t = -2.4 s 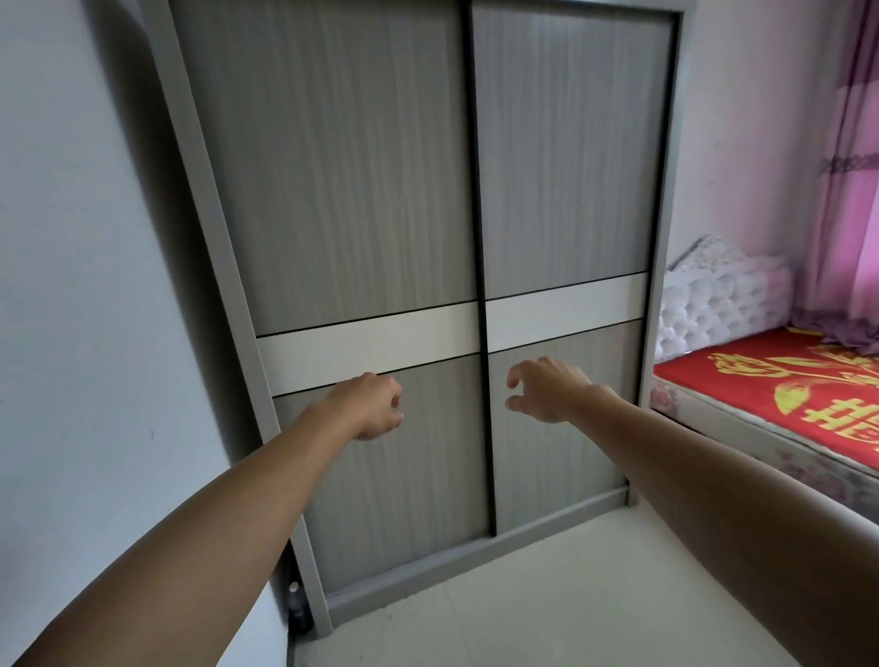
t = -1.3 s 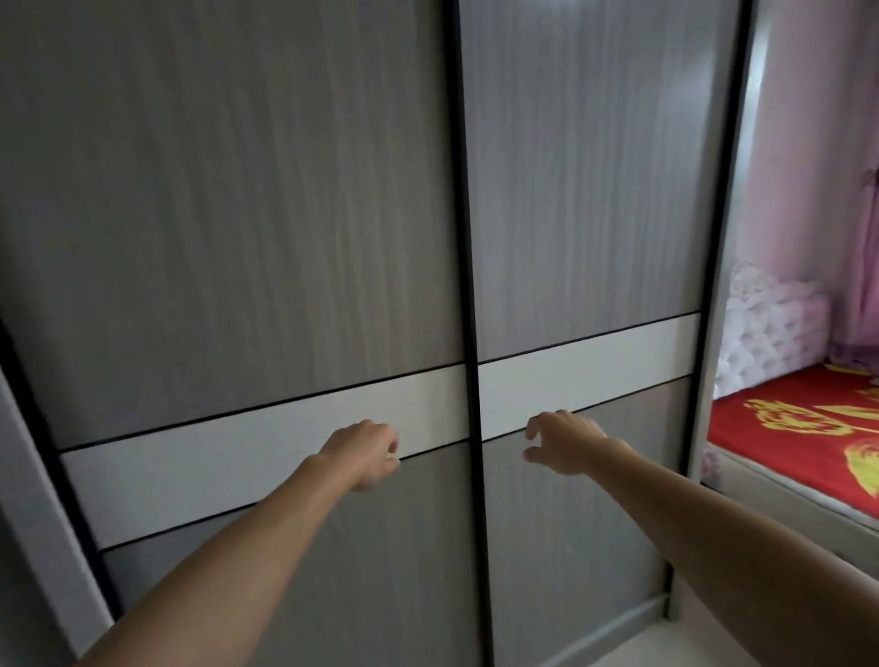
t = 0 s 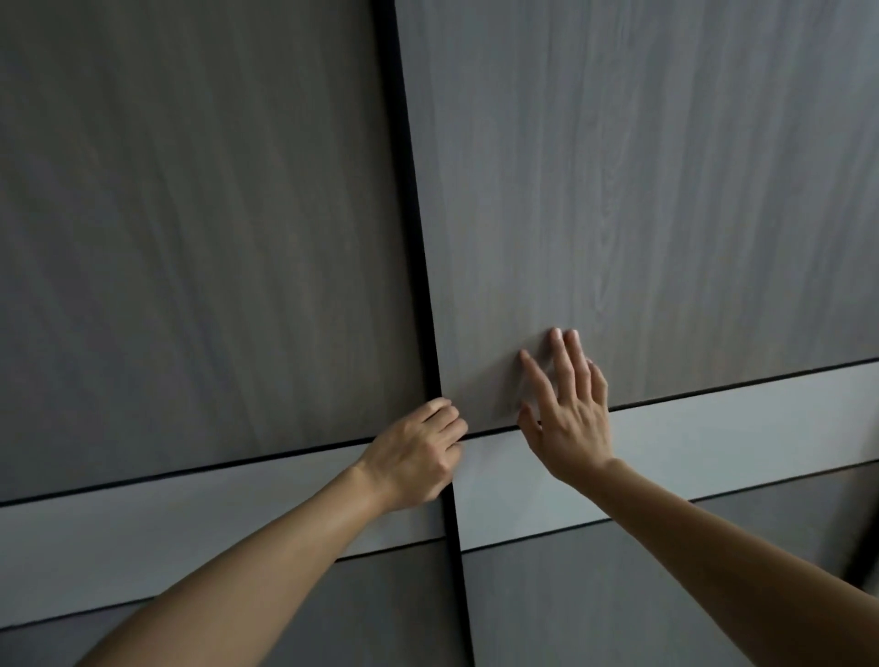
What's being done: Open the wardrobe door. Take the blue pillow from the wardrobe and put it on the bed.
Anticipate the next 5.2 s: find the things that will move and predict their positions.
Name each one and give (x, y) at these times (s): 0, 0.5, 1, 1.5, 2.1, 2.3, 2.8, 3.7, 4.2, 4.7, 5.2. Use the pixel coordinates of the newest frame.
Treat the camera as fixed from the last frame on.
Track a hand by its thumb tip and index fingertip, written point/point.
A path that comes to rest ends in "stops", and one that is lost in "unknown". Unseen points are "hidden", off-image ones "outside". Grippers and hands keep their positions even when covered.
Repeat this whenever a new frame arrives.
grey sliding wardrobe door: (646, 289) (574, 303) (461, 316) (354, 324) (266, 352) (271, 356) (303, 386) (303, 386) (303, 386) hidden hidden
left hand: (445, 455)/(435, 456) (343, 476)/(335, 476) (144, 518)/(136, 517) outside outside outside outside (548, 618)/(533, 610) (583, 563)/(575, 566) (584, 552)/(578, 553) (602, 568)/(584, 541)
right hand: (523, 404)/(529, 352) (443, 431)/(427, 385) (310, 478)/(282, 442) (188, 515)/(152, 481) (89, 545)/(33, 510) (92, 548)/(31, 515) (116, 592)/(97, 575) (721, 629)/(701, 603) (717, 561)/(710, 540) (694, 540)/(694, 528) (593, 489)/(595, 471)

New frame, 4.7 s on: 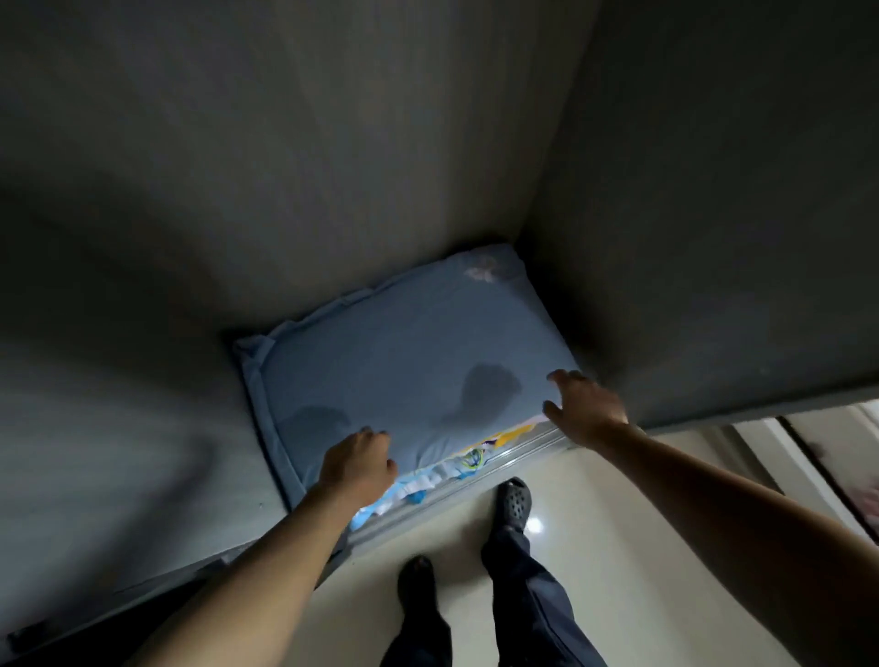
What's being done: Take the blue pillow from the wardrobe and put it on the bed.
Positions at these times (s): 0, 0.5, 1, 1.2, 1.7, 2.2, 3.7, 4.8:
blue pillow: (405, 364) (425, 357) (425, 375) (431, 369) (451, 470) (633, 619) outside outside
left hand: (387, 458)/(381, 451) (432, 402)/(413, 368) (419, 415)/(408, 388) (395, 386)/(373, 345) (410, 450)/(410, 428) (584, 541)/(589, 533) outside outside
right hand: (544, 402)/(548, 375) (431, 291)/(436, 259) (414, 312)/(416, 300) (432, 333)/(441, 328) (476, 460)/(489, 454) (696, 608)/(719, 602) outside outside

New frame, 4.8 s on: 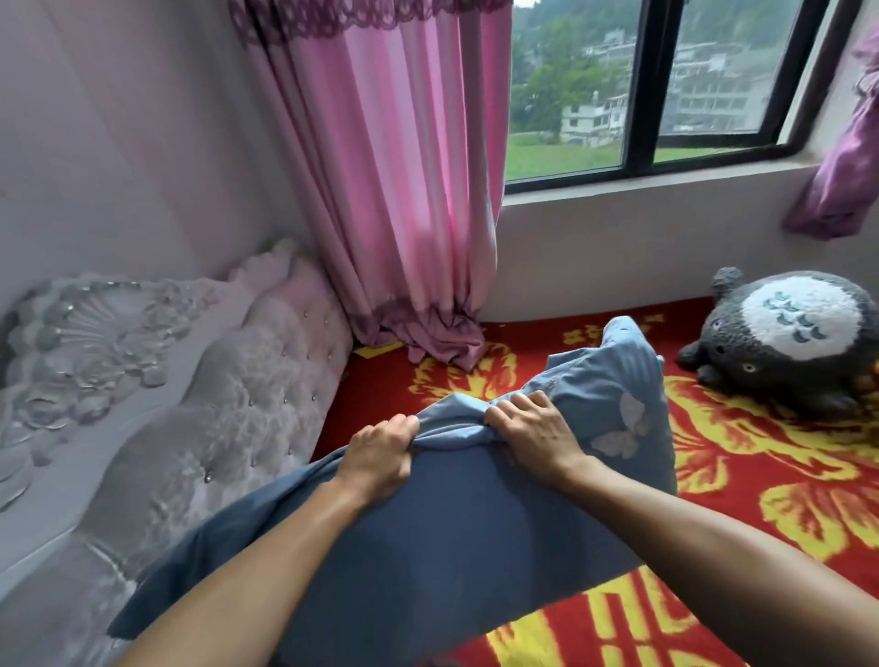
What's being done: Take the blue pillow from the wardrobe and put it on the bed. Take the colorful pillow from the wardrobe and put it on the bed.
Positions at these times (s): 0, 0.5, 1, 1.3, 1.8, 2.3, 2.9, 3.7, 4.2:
blue pillow: (446, 516) (399, 453) (405, 463) (390, 417) (389, 405) (383, 411) (392, 407) stops
left hand: (410, 445)/(411, 437) (398, 406)/(391, 408) (378, 407)/(374, 411) (341, 375)/(337, 380) (344, 395)/(336, 397) (341, 438)/(328, 432) (349, 479)/(343, 468) (418, 527)/(411, 522) outside
right hand: (504, 436)/(500, 428) (456, 408)/(459, 396) (470, 477)/(484, 509) (446, 403)/(463, 407) (417, 394)/(437, 381) (415, 414)/(435, 402) (430, 474)/(433, 465) (529, 477)/(532, 470) (391, 633)/(393, 617)

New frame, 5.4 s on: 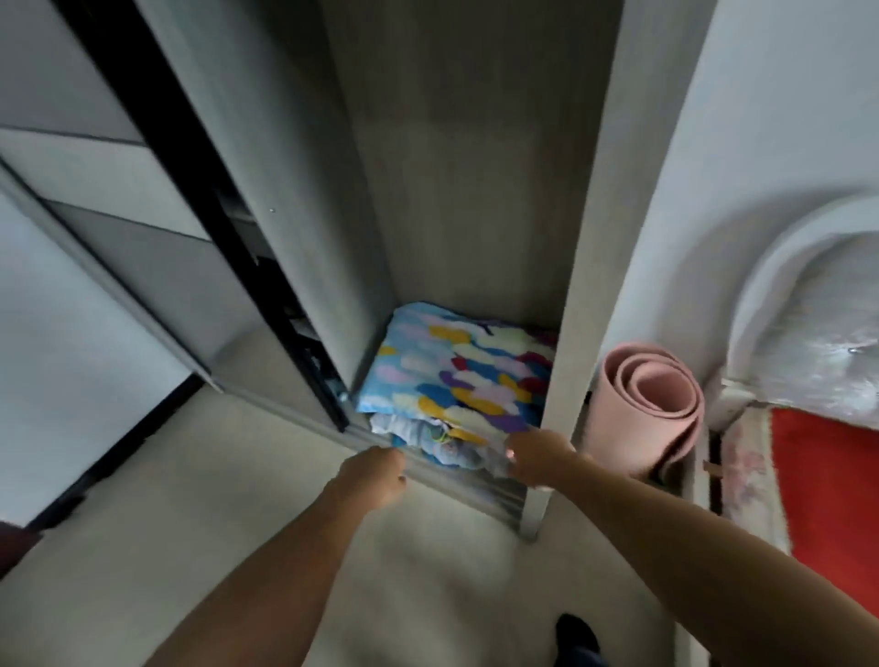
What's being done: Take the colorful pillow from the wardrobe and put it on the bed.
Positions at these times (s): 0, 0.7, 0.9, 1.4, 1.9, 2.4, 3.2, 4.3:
colorful feather-print pillow: (460, 374) (460, 374) (460, 374) (460, 374) (459, 370) (460, 351) (383, 367) outside
left hand: (403, 477)/(399, 469) (345, 421)/(342, 424) (347, 415)/(344, 420) (371, 384)/(375, 383) (403, 408)/(414, 383) (415, 352)/(426, 337) (330, 331)/(341, 326) (515, 632)/(538, 627)
right hand: (504, 461)/(510, 453) (430, 404)/(427, 399) (428, 400)/(429, 394) (440, 401)/(448, 385) (461, 415)/(461, 386) (474, 351)/(479, 341) (390, 350)/(403, 346) outside

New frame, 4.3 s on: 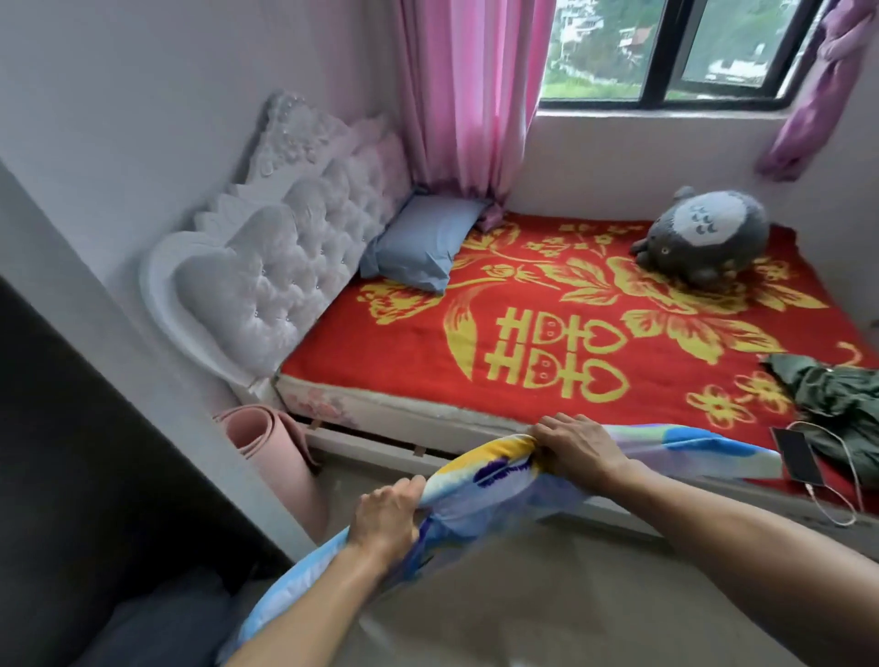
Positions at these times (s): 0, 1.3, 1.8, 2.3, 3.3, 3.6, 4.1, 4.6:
colorful feather-print pillow: (481, 488) (425, 279) (422, 253) (429, 319) (412, 310) (388, 293) (374, 315) (374, 316)
left hand: (427, 510)/(423, 493) (395, 269)/(392, 266) (391, 261)/(390, 254) (408, 329)/(415, 327) (395, 298)/(392, 287) (359, 294)/(352, 285) (345, 326)/(344, 311) (339, 310)/(340, 313)
right hand: (538, 452)/(529, 437) (458, 254)/(454, 254) (448, 243)/(445, 238) (477, 328)/(479, 328) (449, 312)/(474, 314) (417, 290)/(440, 282) (395, 323)/(412, 310) (390, 307)/(397, 308)

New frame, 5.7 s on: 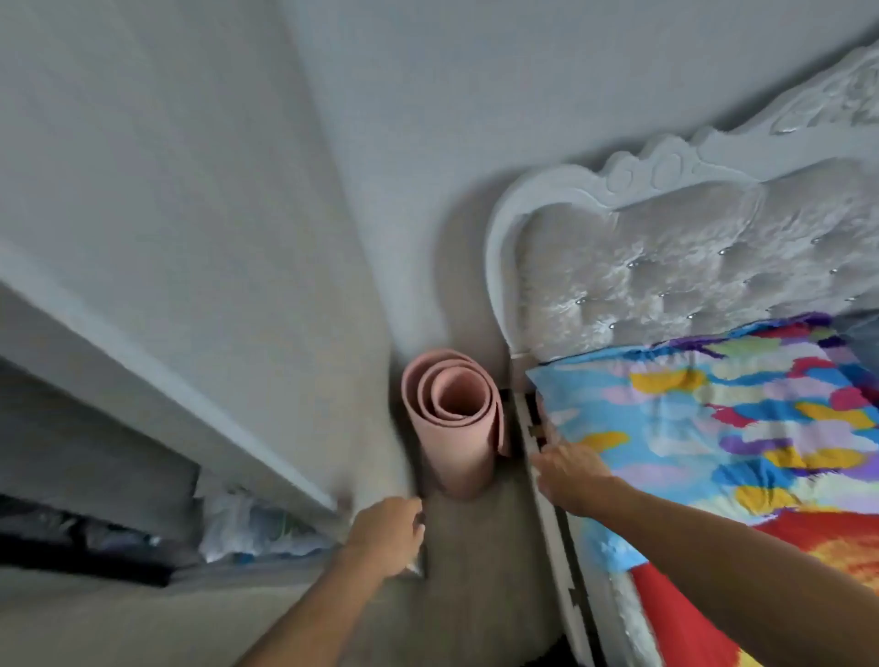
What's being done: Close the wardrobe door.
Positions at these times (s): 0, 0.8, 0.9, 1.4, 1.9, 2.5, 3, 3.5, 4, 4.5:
grey sliding wardrobe door: (82, 584) (82, 584) (82, 584) (82, 584) outside outside outside outside (32, 184) (154, 192)
left hand: (419, 521)/(414, 513) outside outside outside outside outside outside outside outside outside
right hand: (539, 472)/(537, 466) (73, 666)/(88, 647) (41, 642)/(53, 627) outside outside outside outside outside (14, 474)/(67, 464) (49, 442)/(121, 442)

